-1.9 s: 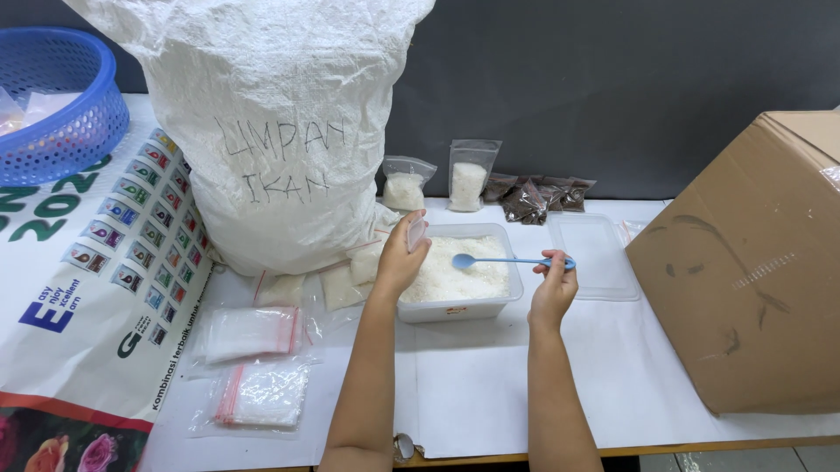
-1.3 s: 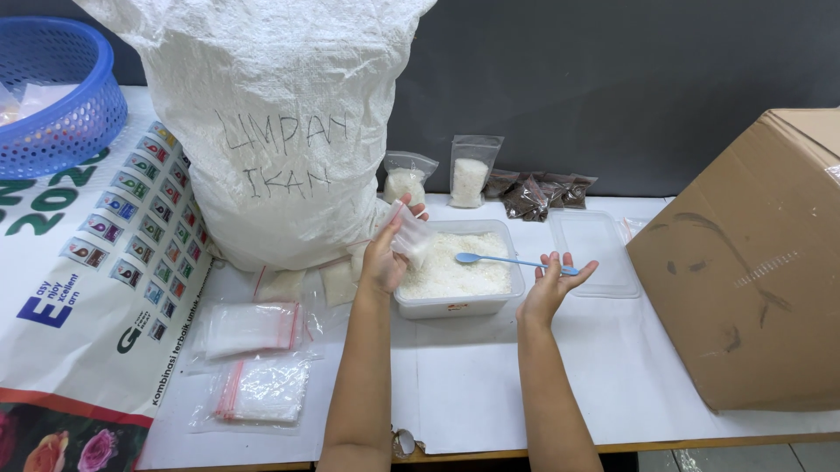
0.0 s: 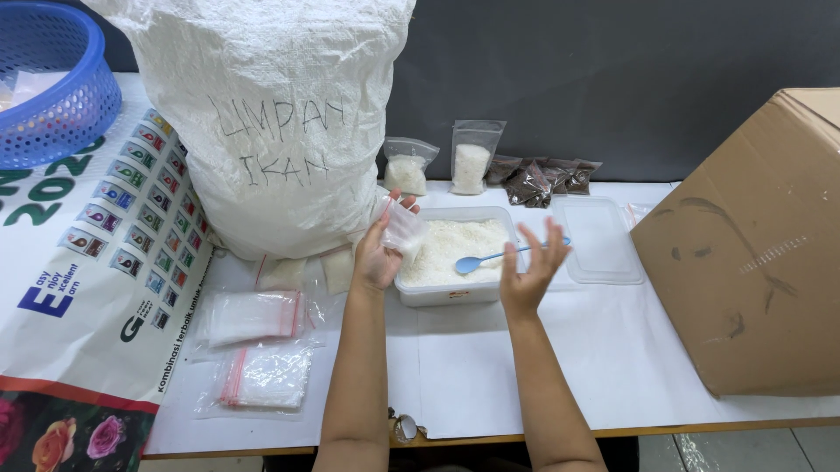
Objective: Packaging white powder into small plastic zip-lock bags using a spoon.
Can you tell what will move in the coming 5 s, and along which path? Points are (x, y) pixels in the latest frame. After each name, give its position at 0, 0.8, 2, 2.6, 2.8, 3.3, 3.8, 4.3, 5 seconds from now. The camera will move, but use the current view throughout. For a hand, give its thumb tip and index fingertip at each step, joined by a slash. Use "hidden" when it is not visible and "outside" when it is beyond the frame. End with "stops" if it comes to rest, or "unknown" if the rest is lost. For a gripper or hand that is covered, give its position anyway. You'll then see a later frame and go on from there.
blue plastic spoon: (512, 253) (486, 252) (494, 252) (487, 248) (505, 251) (515, 252) (490, 247) (508, 245) (519, 243)
small clear zip-lock bag: (402, 229) (403, 230) (404, 232) (420, 235) (421, 234) (421, 236) (421, 235) (420, 235) (430, 240)
left hand: (385, 213)/(396, 192) (387, 213)/(397, 192) (392, 216)/(400, 195) (447, 242)/(426, 213) (448, 244)/(427, 210) (449, 243)/(428, 213) (448, 241)/(428, 213) (452, 243)/(428, 214) (461, 258)/(434, 221)
right hand: (509, 243)/(517, 229) (549, 237)/(564, 233) (539, 245)/(535, 245) (523, 249)/(511, 248) (550, 246)/(532, 254) (555, 244)/(541, 256) (528, 241)/(514, 242) (549, 243)/(550, 232) (569, 243)/(558, 239)

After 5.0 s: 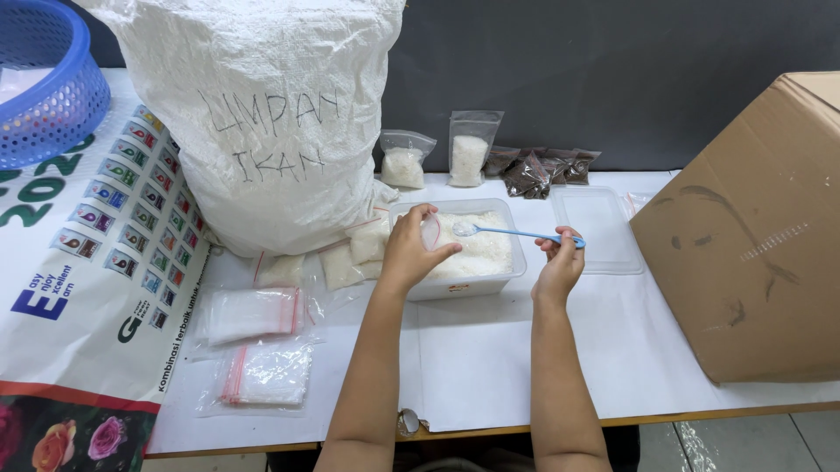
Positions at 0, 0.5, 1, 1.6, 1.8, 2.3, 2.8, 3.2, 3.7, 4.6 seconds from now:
blue plastic spoon: (518, 233) (517, 238) (515, 241) (486, 242) (483, 246) (535, 230) (547, 246) (530, 241) (519, 238) (525, 235)
left hand: (461, 250)/(432, 213) (463, 259)/(440, 217) (463, 265)/(445, 219) (456, 259)/(440, 218) (456, 254)/(435, 217) (455, 244)/(430, 214) (452, 236)/(425, 211) stops
right hand: (569, 233)/(558, 229) (574, 237)/(560, 239) (570, 235)/(556, 239) (529, 240)/(510, 243) (531, 253)/(500, 252) (598, 244)/(567, 239) (590, 263)/(564, 256) (578, 239)/(552, 245) (565, 235)/(541, 238) (580, 238)/(561, 236)

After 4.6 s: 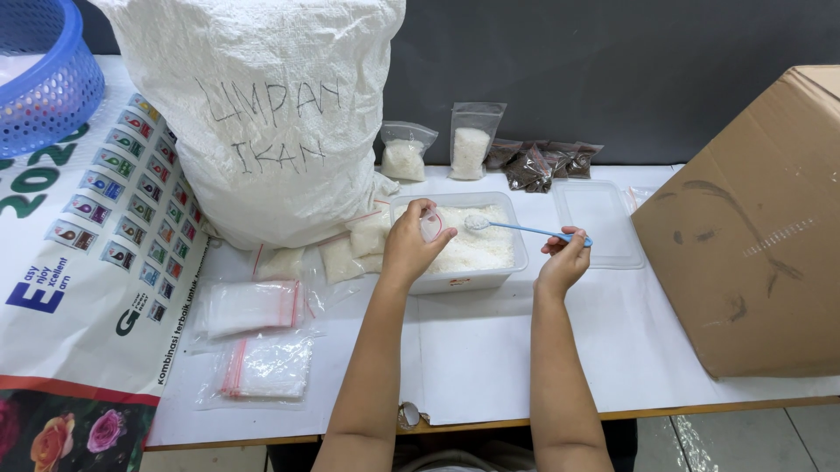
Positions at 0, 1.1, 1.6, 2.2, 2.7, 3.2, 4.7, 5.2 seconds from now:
blue plastic spoon: (528, 229) (511, 233) (492, 238) (483, 248) (530, 247) (477, 263) (511, 254) (516, 277)
left hand: (455, 231)/(433, 206) (457, 245)/(438, 209) (458, 249)/(439, 209) (455, 244)/(436, 206) (449, 229)/(430, 203) (434, 220)/(421, 201) stops
right hand: (583, 232)/(564, 230) (569, 233)/(556, 233) (538, 232)/(525, 238) (524, 265)/(509, 258) (601, 254)/(572, 248) (522, 253)/(500, 259) (522, 259)/(516, 268) (527, 278)/(519, 298)

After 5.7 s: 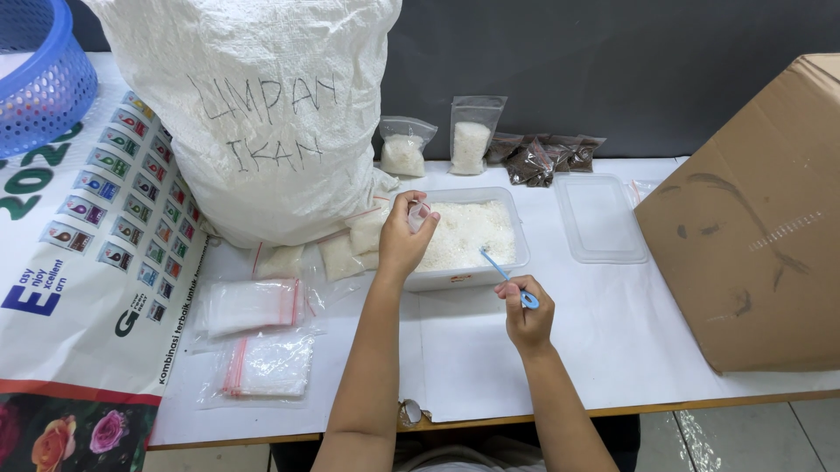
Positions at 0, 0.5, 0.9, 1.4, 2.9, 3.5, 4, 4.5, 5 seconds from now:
blue plastic spoon: (505, 275) (501, 262) (500, 259) (524, 263) (491, 262) (505, 250) (462, 231) (505, 221) (496, 223)
left hand: (436, 217)/(424, 198) (437, 217)/(425, 198) (437, 216)/(424, 198) (436, 216)/(424, 199) (435, 216)/(423, 198) (434, 217)/(422, 199) (435, 217)/(423, 200) (435, 222)/(423, 199) (418, 218)/(415, 192)
right hand: (513, 281)/(502, 300) (514, 268)/(503, 285) (512, 266)/(503, 282) (538, 275)/(530, 289) (526, 271)/(507, 287) (540, 252)/(525, 272) (482, 230)/(475, 248) (544, 214)/(530, 226) (537, 211)/(560, 204)

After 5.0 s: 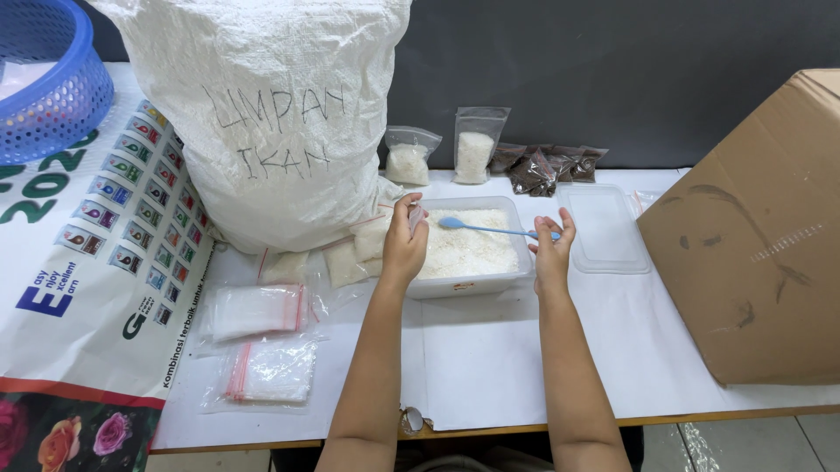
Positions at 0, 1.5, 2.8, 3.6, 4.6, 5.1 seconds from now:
blue plastic spoon: (499, 231) (512, 230) (512, 230) (496, 228) (540, 237) (501, 231)
small clear zip-lock bag: (416, 219) (454, 194) (442, 209) (430, 216) stops
left hand: (422, 225)/(419, 200) (450, 214)/(439, 194) (477, 232)/(435, 188) (445, 223)/(433, 200) (447, 221)/(430, 192) (447, 221)/(431, 193)
right hand: (540, 220)/(563, 212) (460, 215)/(456, 220) (450, 233)/(454, 228) (519, 230)/(513, 212) (574, 248)/(567, 244) (531, 239)/(525, 237)

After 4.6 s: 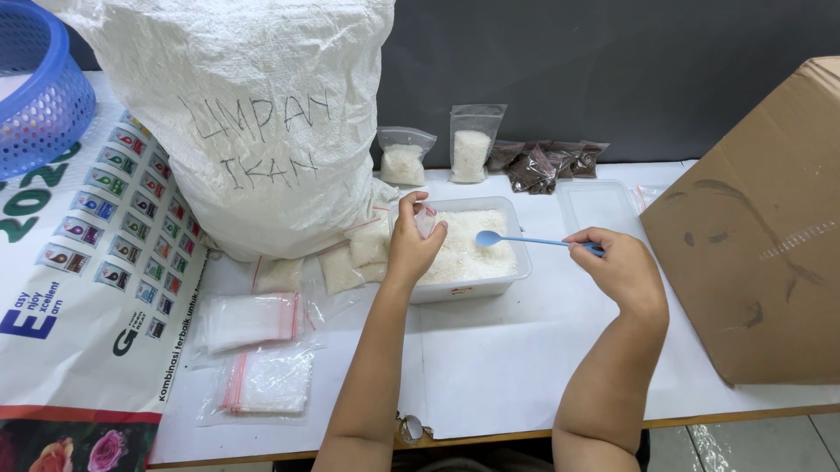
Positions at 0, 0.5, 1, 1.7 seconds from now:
blue plastic spoon: (539, 241) (499, 235) (516, 227) (498, 237)
right hand: (575, 253)/(568, 248) (531, 244)/(524, 241) (551, 243)/(547, 236) (535, 244)/(525, 249)

